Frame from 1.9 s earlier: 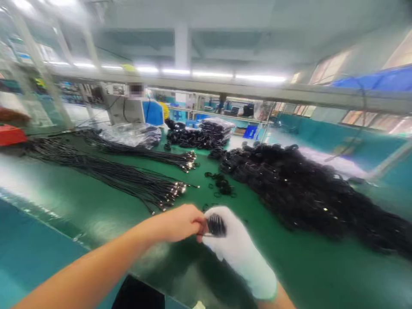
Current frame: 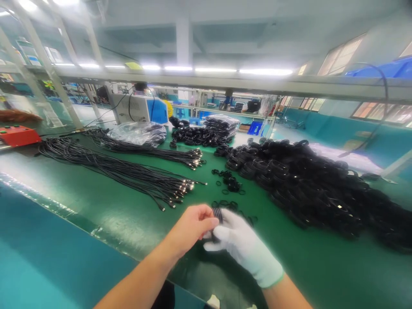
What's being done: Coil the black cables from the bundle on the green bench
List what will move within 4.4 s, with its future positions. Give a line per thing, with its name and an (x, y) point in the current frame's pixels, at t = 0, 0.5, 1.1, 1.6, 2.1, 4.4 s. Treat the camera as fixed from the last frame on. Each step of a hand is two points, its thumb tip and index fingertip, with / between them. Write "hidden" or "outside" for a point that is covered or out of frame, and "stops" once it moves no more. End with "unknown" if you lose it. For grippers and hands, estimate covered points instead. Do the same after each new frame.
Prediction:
left hand: (217, 221)/(212, 227) (203, 217)/(216, 216) (207, 222)/(217, 206) (210, 220)/(218, 204) (206, 205)/(211, 197) (248, 209)/(246, 201)
right hand: (215, 229)/(209, 216) (209, 242)/(204, 215) (219, 221)/(202, 227) (211, 232)/(209, 222) (215, 226)/(212, 208) (364, 233)/(371, 230)

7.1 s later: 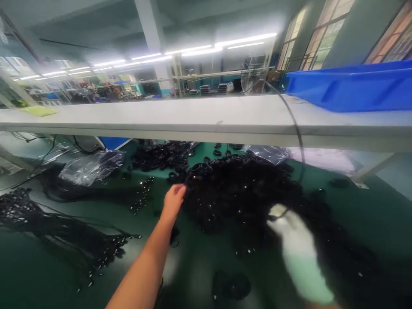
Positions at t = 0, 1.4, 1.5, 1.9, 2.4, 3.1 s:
coiled black cable: (221, 286) (221, 286) (221, 286) (221, 286) (222, 282) (221, 194)
coiled black cable: (239, 286) (239, 286) (239, 286) (239, 286) (235, 284) (242, 220)
right hand: (271, 209)/(274, 205) (227, 159)/(220, 162) (232, 154)/(231, 156) (256, 209)/(258, 206) (251, 308)/(235, 269) (240, 223)/(246, 210)

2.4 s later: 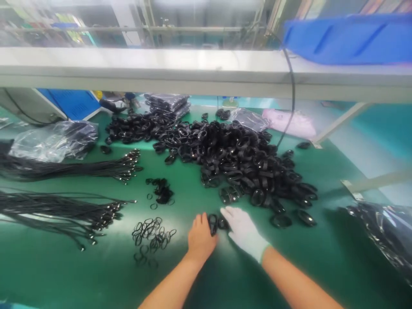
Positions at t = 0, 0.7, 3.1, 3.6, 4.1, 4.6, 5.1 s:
large bundle of straight black cables: (48, 215) (48, 215) (48, 215) (47, 210) (38, 240) (42, 239) (29, 240)
coiled black cable: (212, 224) (210, 159) hidden hidden hidden hidden hidden
coiled black cable: (223, 223) (229, 178) hidden hidden hidden hidden hidden
left hand: (213, 235)/(208, 216) (207, 166)/(210, 153) outside outside outside outside outside
right hand: (235, 234)/(223, 212) (228, 179)/(233, 169) (75, 207)/(90, 199) unknown

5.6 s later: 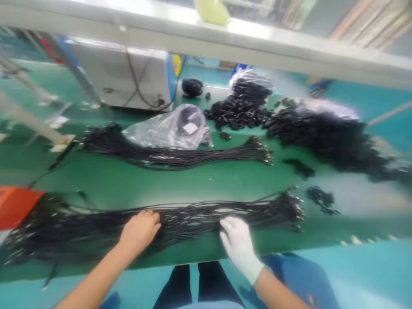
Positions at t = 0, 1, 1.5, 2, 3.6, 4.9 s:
large bundle of straight black cables: (180, 223) (141, 231) (141, 231) (141, 231) (152, 241) (183, 223)
thinner bundle of straight black cables: (177, 156) (177, 156) (161, 150) (159, 147) (110, 208) (174, 184)
left hand: (163, 221)/(162, 223) (133, 164)/(131, 158) (116, 164)/(130, 155) (117, 174)/(119, 174) (92, 207)/(89, 209) unknown
right hand: (227, 230)/(223, 220) (229, 165)/(217, 153) (231, 176)/(224, 174) (247, 166)/(243, 162) (170, 192)/(167, 188) (224, 177)/(225, 173)

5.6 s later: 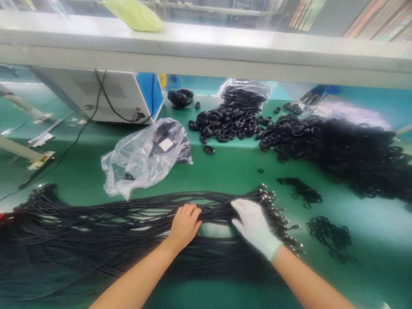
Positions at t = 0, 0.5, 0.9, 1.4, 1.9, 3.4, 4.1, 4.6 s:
large bundle of straight black cables: (154, 256) (154, 256) (154, 256) (154, 256) (165, 251) (151, 252) (183, 254) (158, 256)
thinner bundle of straight black cables: (158, 210) (161, 208) (158, 208) (163, 208) (170, 211) (163, 212) (183, 216) (146, 225)
left hand: (199, 220)/(203, 213) (196, 230)/(205, 230) (199, 230)/(204, 229) (208, 207)/(210, 203) (208, 238)/(212, 226) (205, 220)/(207, 219) (191, 211)/(192, 205) (75, 222)/(74, 218)
right hand: (237, 217)/(230, 204) (247, 225)/(243, 225) (262, 229)/(259, 223) (254, 205)/(251, 204) (242, 229)/(236, 216) (260, 221)/(260, 220) (253, 206)/(250, 202) (176, 206)/(172, 200)

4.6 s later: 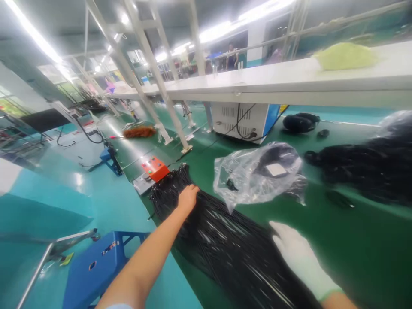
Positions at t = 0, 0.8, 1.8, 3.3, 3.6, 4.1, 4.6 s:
large bundle of straight black cables: (225, 266) (188, 225) (183, 231) (194, 225) (191, 220) (176, 215) (177, 215)
thinner bundle of straight black cables: (241, 233) (230, 218) (226, 220) (234, 224) (226, 214) (211, 209) (207, 207)
left hand: (199, 195)/(199, 192) (191, 175)/(191, 170) (181, 188)/(185, 184) (190, 184)/(193, 185) (189, 182)/(191, 182) (178, 184)/(183, 181) (186, 173)/(184, 171)
right hand: (277, 238)/(271, 227) (270, 229)/(271, 229) (206, 220)/(210, 210) (224, 217)/(223, 215) (210, 199)/(206, 196) (204, 187)/(208, 185) (196, 185)/(195, 176)

